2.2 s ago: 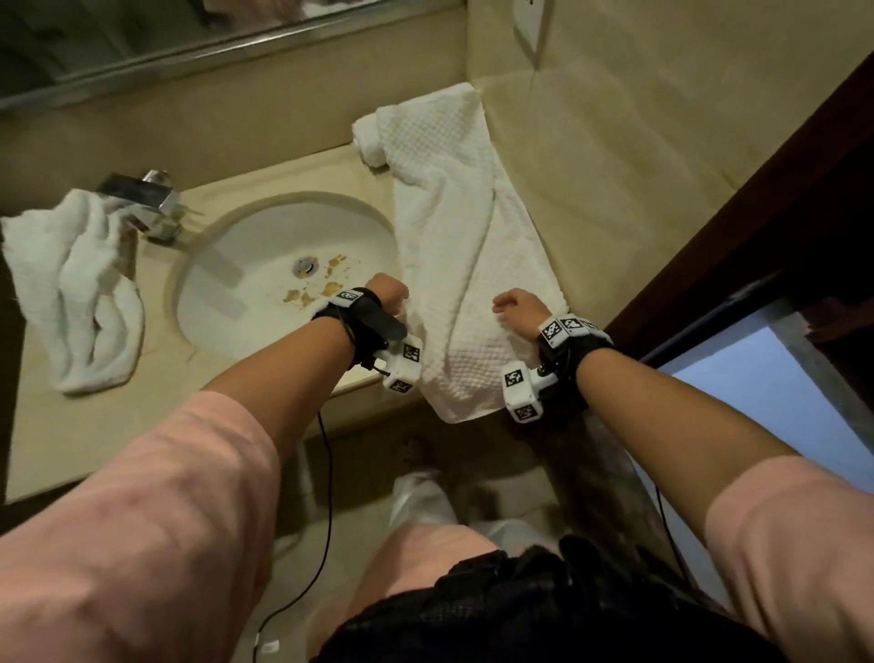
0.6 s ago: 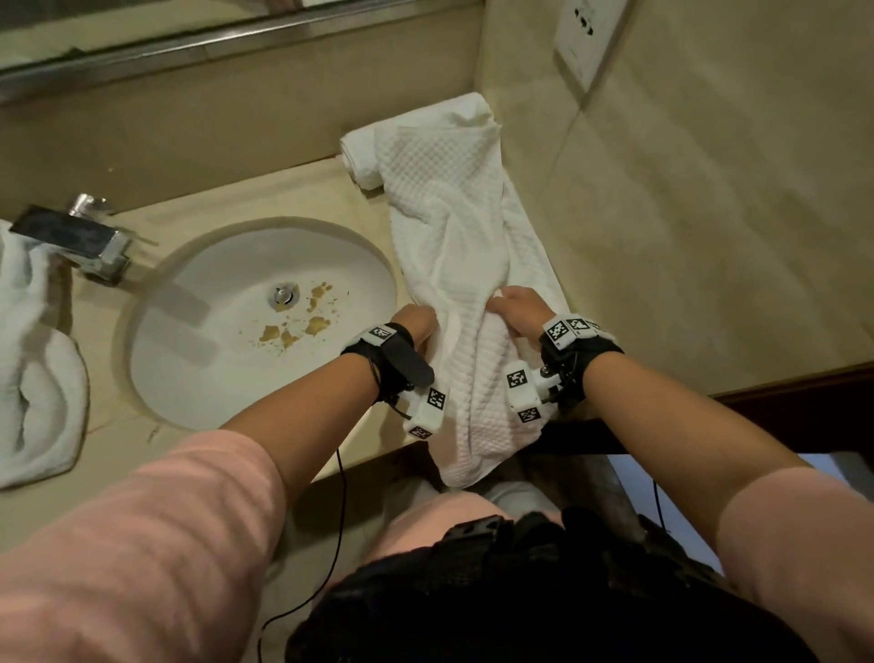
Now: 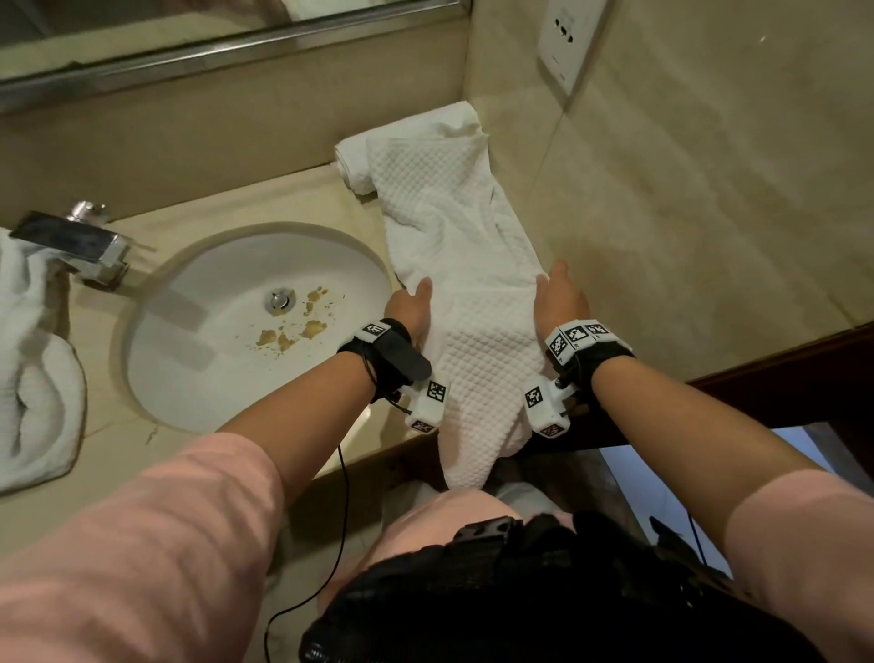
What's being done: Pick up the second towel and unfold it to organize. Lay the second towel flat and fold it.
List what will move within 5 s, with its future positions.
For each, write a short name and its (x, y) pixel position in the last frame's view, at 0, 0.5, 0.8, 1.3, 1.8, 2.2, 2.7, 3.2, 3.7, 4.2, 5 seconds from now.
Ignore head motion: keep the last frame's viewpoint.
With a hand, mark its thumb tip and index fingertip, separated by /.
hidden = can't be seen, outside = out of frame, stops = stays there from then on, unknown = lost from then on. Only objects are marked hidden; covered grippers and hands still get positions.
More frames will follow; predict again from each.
white textured towel: (468, 287) (472, 291) (470, 292) (454, 296) (462, 296) (464, 294) (457, 290) (459, 283) (456, 279) (446, 272) (450, 265)
left hand: (429, 279)/(411, 303) (425, 290)/(441, 311) (426, 269)/(431, 310) (403, 253)/(379, 273) (408, 300)/(400, 318) (423, 306)/(405, 321) (389, 242)/(371, 245) (385, 158)/(382, 143) (384, 160)/(378, 159) (370, 162)/(355, 158) (355, 158)/(344, 160)
right hand: (544, 276)/(553, 277) (552, 299)/(561, 300) (554, 292)/(563, 299) (527, 298)/(540, 299) (544, 331)/(550, 327) (531, 330)/(546, 311) (512, 269)/(523, 254) (459, 181)/(477, 195) (461, 178)/(478, 165) (462, 159)/(468, 165) (457, 126)/(457, 126)

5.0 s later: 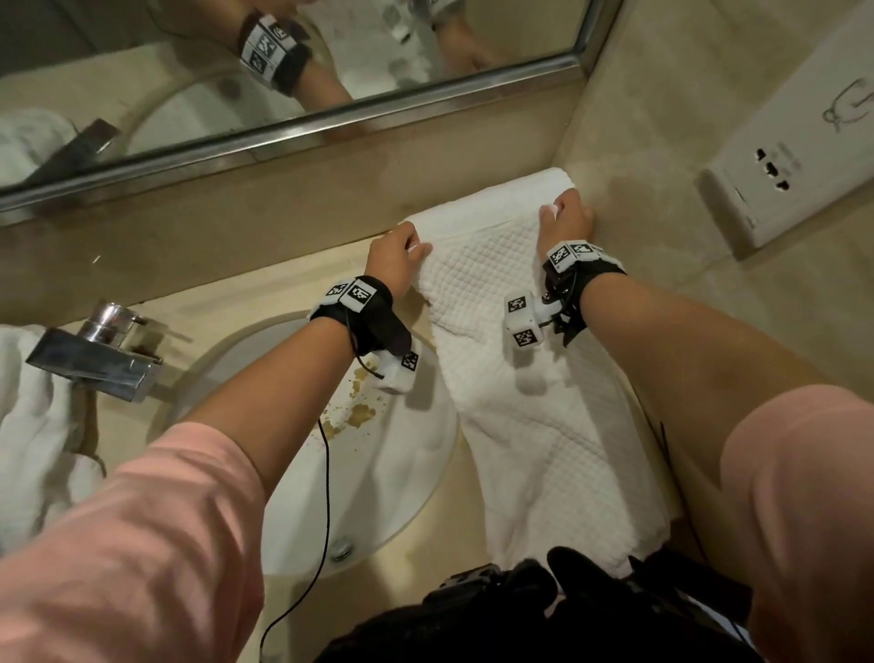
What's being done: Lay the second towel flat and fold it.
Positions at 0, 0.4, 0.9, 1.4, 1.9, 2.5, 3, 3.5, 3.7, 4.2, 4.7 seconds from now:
white textured towel: (533, 383) (525, 378) (499, 367) (495, 364) (506, 368) (502, 378) (502, 394) (507, 398) (513, 401) (533, 444) (533, 461)
left hand: (426, 245)/(413, 254) (414, 219)/(406, 235) (371, 168)/(356, 186) (364, 188)/(359, 205) (350, 222)/(362, 243) (392, 327)/(394, 333) (434, 420)/(432, 426) (449, 465)/(437, 461) (464, 477)/(447, 480) (484, 579)/(493, 587) (519, 584)/(480, 570)
right hand: (552, 207)/(552, 208) (570, 184)/(572, 192) (548, 119)/(555, 134) (522, 137)/(530, 146) (519, 184)/(543, 177) (564, 342)/(573, 347) (581, 377)/(592, 375) (584, 378)/(589, 375) (603, 400)/(598, 392) (634, 472)/(620, 457) (645, 553)/(645, 528)

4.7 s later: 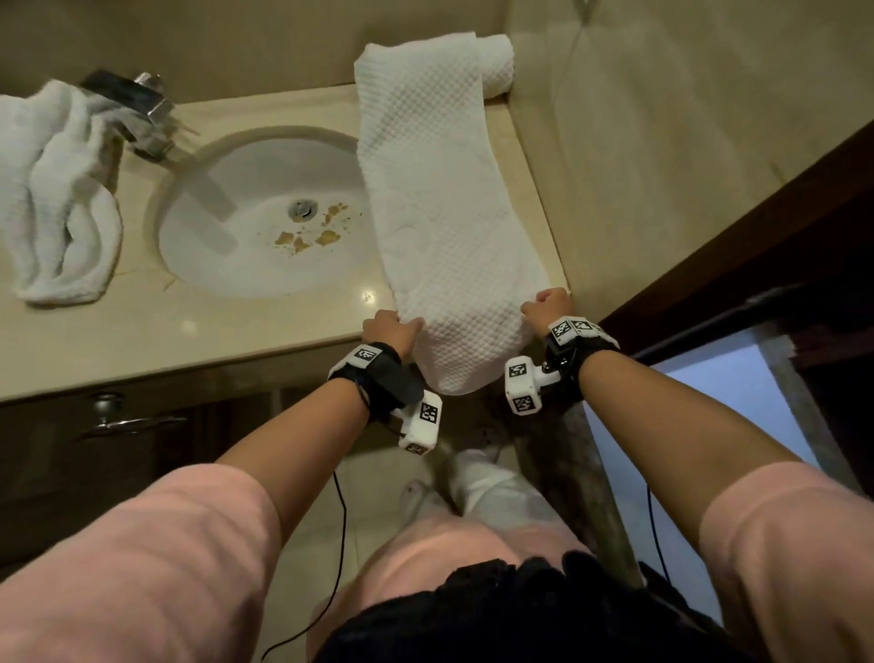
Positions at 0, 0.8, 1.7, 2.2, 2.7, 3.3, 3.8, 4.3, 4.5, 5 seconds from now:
white textured towel: (444, 219) (450, 216) (453, 232) (459, 248) (455, 253) (459, 253) (457, 249) (452, 252) stops
left hand: (423, 316)/(399, 323) (449, 355)/(442, 349) (441, 322)/(467, 331) (459, 368)/(470, 363) (441, 387)/(451, 395) (446, 409)/(458, 414) (430, 407)/(434, 408) (437, 412)/(435, 421) (438, 413)/(436, 426) (430, 416)/(430, 420)
right hand: (526, 308)/(534, 300) (518, 336)/(523, 329) (511, 314)/(512, 315) (532, 362)/(530, 361) (547, 328)/(534, 343) (540, 387)/(538, 376) (556, 350)/(552, 373) (567, 355)/(569, 381) (568, 365)/(569, 387) (554, 393)/(561, 413)

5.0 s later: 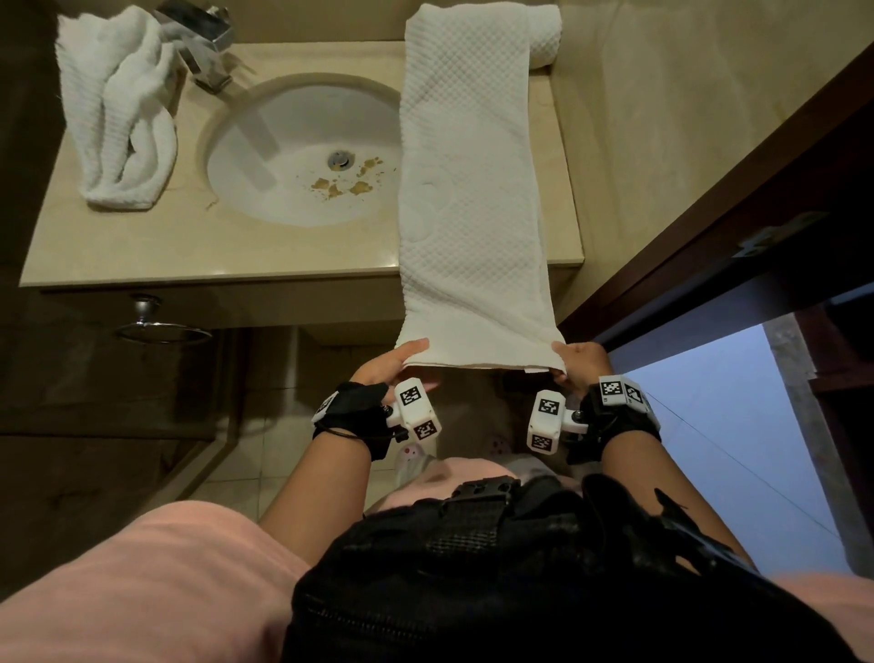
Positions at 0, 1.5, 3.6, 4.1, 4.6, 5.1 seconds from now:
left hand: (432, 344)/(432, 352) (454, 348)/(463, 332) (456, 374)/(464, 358) (456, 367)/(465, 348) (455, 369)/(471, 350) (464, 362)/(482, 344)
right hand: (553, 346)/(555, 362) (520, 286)/(534, 287) (541, 233)/(538, 224) (527, 236)/(537, 236) (545, 251)/(552, 254) (522, 280)/(522, 292)

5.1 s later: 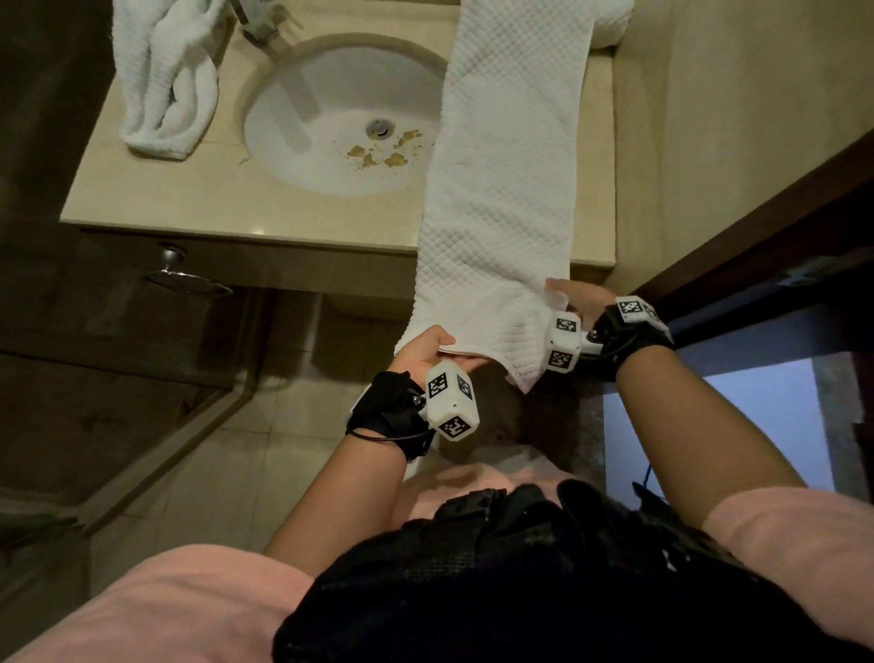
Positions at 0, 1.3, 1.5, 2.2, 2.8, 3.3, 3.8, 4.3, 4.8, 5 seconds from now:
left hand: (464, 355)/(488, 339) (430, 324)/(441, 317) (428, 301)/(438, 307) (420, 292)/(425, 298) (427, 324)/(418, 322) (424, 338)/(424, 338) (409, 324)/(429, 308) (428, 305)/(443, 309) (440, 299)/(428, 296) (442, 297)/(430, 300)
right hand: (543, 278)/(541, 291) (563, 358)/(583, 346) (572, 351)/(580, 336) (568, 326)/(562, 311) (551, 352)/(550, 352) (552, 362)/(553, 355) (558, 368)/(533, 359) (558, 340)/(543, 338) (556, 320)/(557, 322) (555, 319)/(553, 322)

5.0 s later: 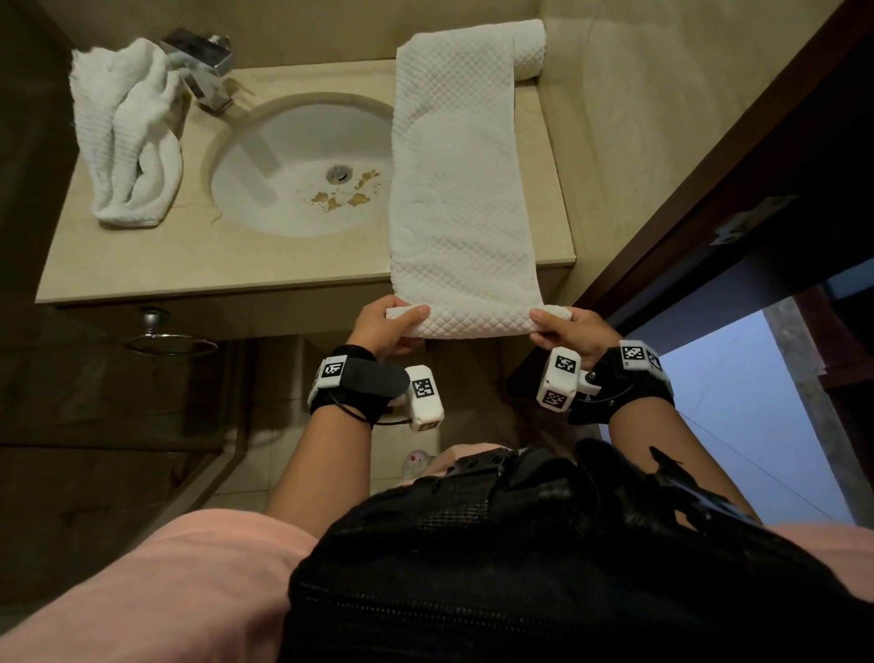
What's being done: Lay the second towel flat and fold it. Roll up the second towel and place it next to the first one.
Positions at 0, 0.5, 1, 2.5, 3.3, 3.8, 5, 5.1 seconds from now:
white textured towel: (457, 191) (458, 189) (456, 183) (454, 168) (453, 165) (452, 173) (451, 207) (451, 206)
left hand: (426, 310)/(416, 314) (415, 310)/(401, 301) (426, 314)/(424, 292) (457, 287)/(447, 273) (456, 271)/(450, 258) (453, 284)/(458, 260) (465, 315)/(469, 264) (462, 304)/(468, 265)
right hand: (532, 312)/(532, 315) (526, 310)/(548, 303) (532, 293)/(532, 292) (500, 281)/(497, 254) (511, 272)/(494, 249) (498, 285)/(494, 253) (486, 307)/(486, 272) (486, 308)/(486, 274)

